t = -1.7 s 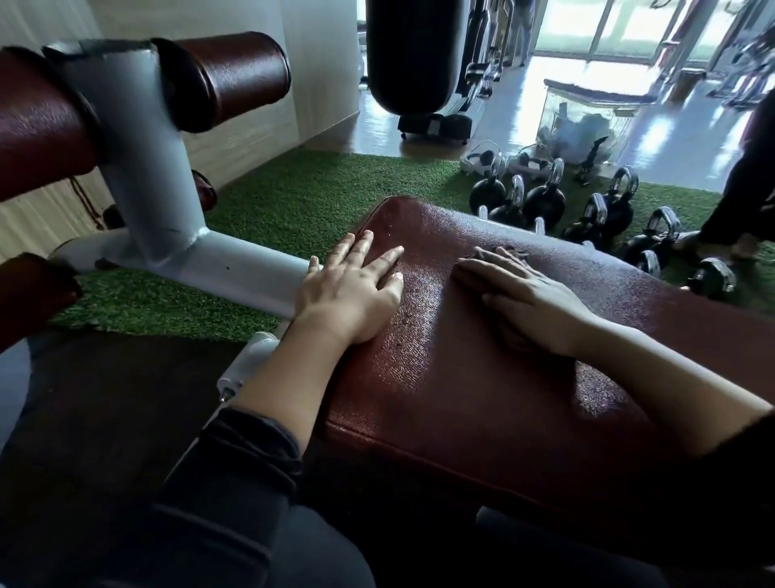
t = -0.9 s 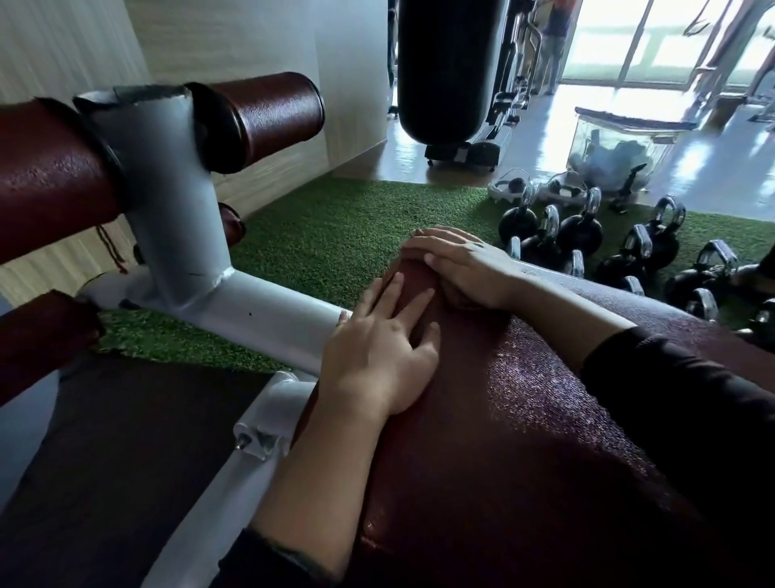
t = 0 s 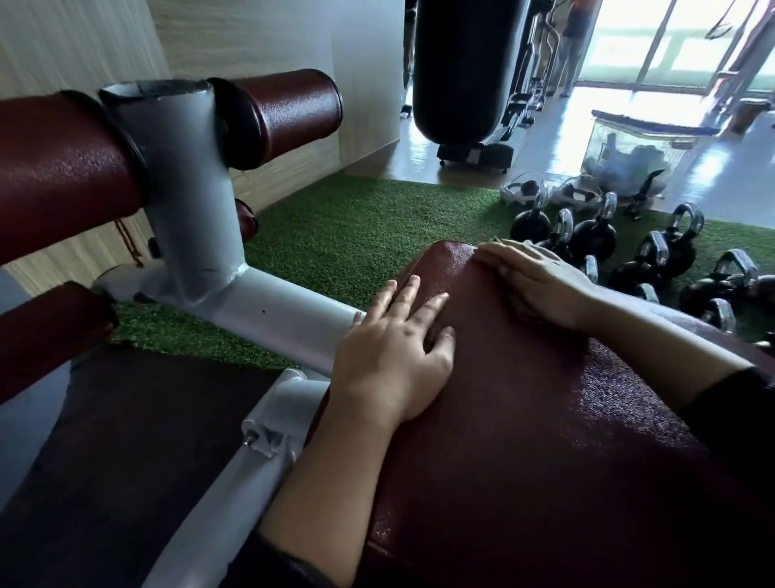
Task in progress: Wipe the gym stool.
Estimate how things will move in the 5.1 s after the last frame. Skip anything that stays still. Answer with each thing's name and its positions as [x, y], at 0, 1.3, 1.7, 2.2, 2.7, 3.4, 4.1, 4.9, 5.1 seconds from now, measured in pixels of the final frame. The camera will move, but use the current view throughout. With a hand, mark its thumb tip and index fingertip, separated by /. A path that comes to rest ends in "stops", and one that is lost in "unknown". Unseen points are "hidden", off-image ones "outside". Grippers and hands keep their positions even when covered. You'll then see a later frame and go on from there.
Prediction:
brown cleaning cloth: [521, 295] [509, 333] [468, 288] [496, 320] [501, 346] [480, 317] [449, 371] [419, 420] [494, 453]
left hand: [451, 322]/[448, 282] [389, 392]/[381, 339] [391, 397]/[384, 340] [384, 392]/[381, 340] [384, 393]/[381, 341] [385, 393]/[380, 342] [319, 418]/[332, 375] [314, 421]/[335, 380] [313, 419]/[325, 375]
right hand: [502, 265]/[479, 246] [487, 308]/[470, 273] [448, 256]/[432, 236] [465, 300]/[434, 274] [472, 325]/[435, 299] [447, 301]/[423, 269] [411, 343]/[386, 302] [378, 394]/[344, 351] [450, 420]/[400, 377]

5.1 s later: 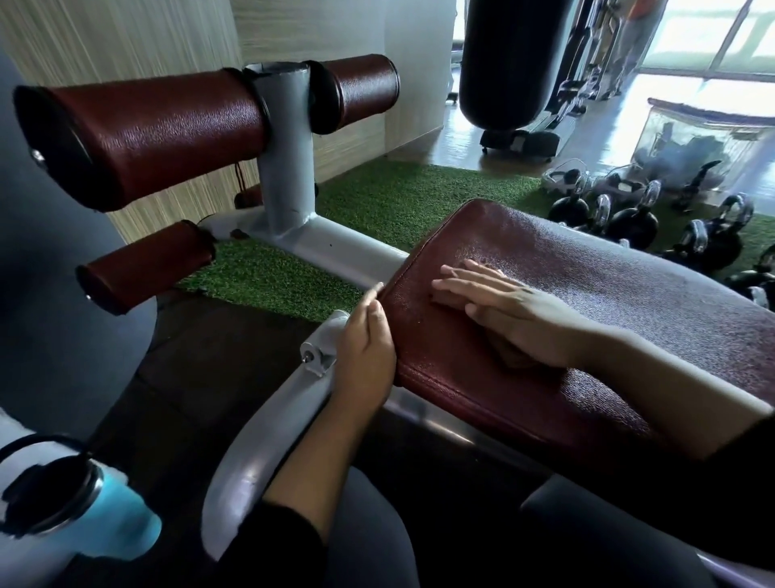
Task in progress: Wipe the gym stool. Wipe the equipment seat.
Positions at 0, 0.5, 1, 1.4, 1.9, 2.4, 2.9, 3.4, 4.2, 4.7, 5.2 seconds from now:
brown cleaning cloth: [499, 330] [429, 329] [451, 332] [428, 308] [423, 322] [415, 327] [424, 296] [465, 295] [469, 300] [693, 205] hidden
left hand: [372, 304]/[380, 281] [384, 275]/[357, 257] [466, 338]/[447, 288] [431, 279]/[427, 248] [462, 307]/[458, 272] [454, 336]/[436, 305] [413, 255]/[400, 237] [428, 267]/[423, 244] [433, 273]/[427, 246] [597, 146]/[558, 157] unknown
right hand: [469, 304]/[436, 277] [441, 292]/[412, 255] [480, 303]/[469, 276] [495, 299]/[481, 277] [491, 299]/[481, 276] [496, 297]/[483, 275] [431, 268]/[423, 251] [476, 270]/[461, 243] [463, 289]/[452, 247] [687, 165]/[631, 173] unknown

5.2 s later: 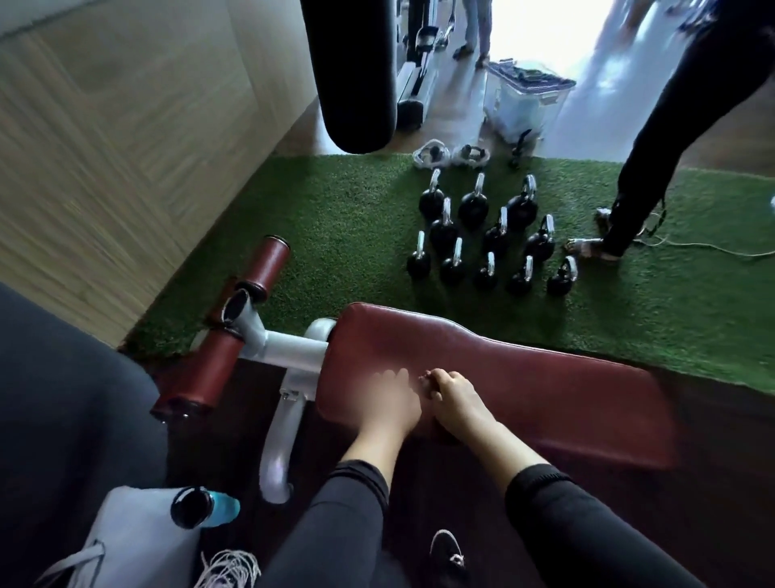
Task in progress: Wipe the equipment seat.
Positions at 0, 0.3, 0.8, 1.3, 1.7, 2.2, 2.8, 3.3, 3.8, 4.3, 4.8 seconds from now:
brown cleaning cloth: [431, 394] [463, 430] outside outside outside outside outside hidden hidden hidden hidden
left hand: [409, 387]/[402, 372] [445, 417]/[441, 398] [618, 566]/[610, 537] outside outside outside outside unknown
right hand: [433, 389]/[430, 377] [474, 428]/[470, 411] outside/[647, 578] outside outside outside outside unknown

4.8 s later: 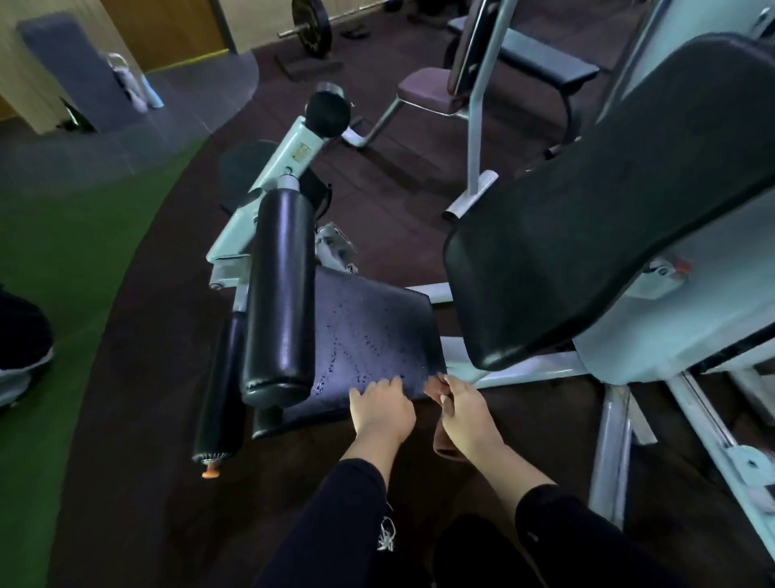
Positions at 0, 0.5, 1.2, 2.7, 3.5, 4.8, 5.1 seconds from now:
brown cleaning cloth: [443, 417] [442, 375] [428, 374] [439, 387] [423, 386] [431, 338] [417, 355]
left hand: [402, 393]/[396, 380] [411, 364]/[402, 351] [408, 365]/[406, 345] [396, 357]/[393, 338] [395, 355]/[393, 336] [397, 342]/[393, 324] [397, 341]/[392, 323]
right hand: [447, 396]/[445, 371] [441, 358]/[437, 339] [429, 362]/[429, 351] [436, 380]/[426, 367] [417, 381]/[405, 367] [426, 330]/[418, 319] [407, 346]/[399, 331]

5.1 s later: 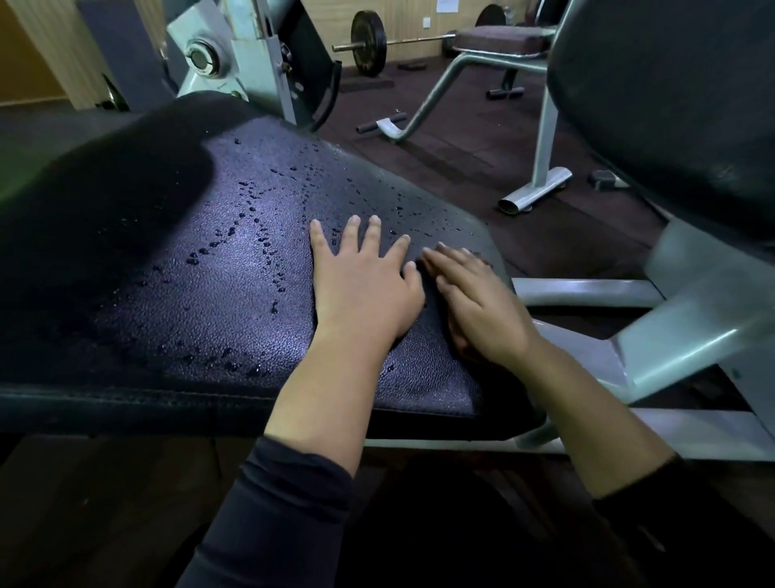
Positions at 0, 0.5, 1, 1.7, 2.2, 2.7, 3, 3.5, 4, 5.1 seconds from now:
brown cleaning cloth: [458, 309] [471, 312] [487, 305] [427, 234] [450, 254] [478, 243] [410, 222] [465, 263] [422, 331] [429, 366]
left hand: [413, 255]/[407, 220] [415, 255]/[408, 219] [415, 256]/[406, 218] [415, 254]/[400, 214] [417, 254]/[400, 213] [415, 253]/[400, 213] [416, 253]/[399, 213] [414, 254]/[400, 216] [342, 266]/[339, 221] [258, 272]/[268, 231]
right hand: [437, 275]/[421, 246] [453, 284]/[440, 255] [477, 277]/[467, 249] [411, 207]/[394, 193] [436, 229]/[421, 210] [466, 223]/[449, 210] [396, 195]/[381, 182] [451, 238]/[439, 223] [399, 292]/[383, 253] [398, 353]/[364, 319]

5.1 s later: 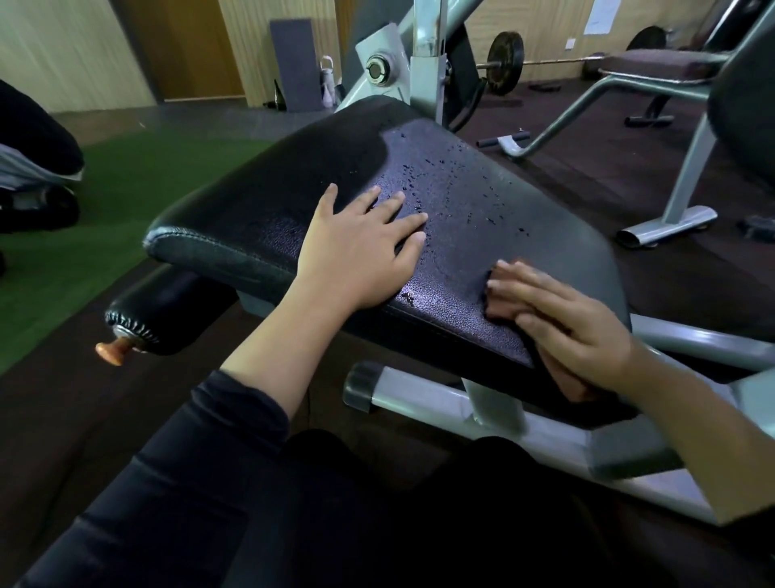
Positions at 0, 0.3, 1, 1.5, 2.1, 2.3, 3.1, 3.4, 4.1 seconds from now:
brown cleaning cloth: [539, 330] [460, 308] [461, 337] [501, 272] [485, 217] [529, 245] [489, 245] [504, 217] [476, 212]
left hand: [419, 228]/[427, 201] [415, 222]/[427, 200] [416, 225]/[427, 200] [426, 205]/[431, 180] [428, 185]/[434, 163] [428, 185]/[434, 163] [425, 184]/[434, 162] [430, 186]/[434, 165] [437, 166]/[442, 151]
right hand: [515, 312]/[489, 282] [438, 291]/[418, 255] [454, 334]/[424, 299] [477, 246]/[462, 223] [468, 198]/[454, 182] [513, 225]/[500, 204] [474, 223]/[463, 199] [493, 200]/[482, 177] [468, 184]/[456, 160]

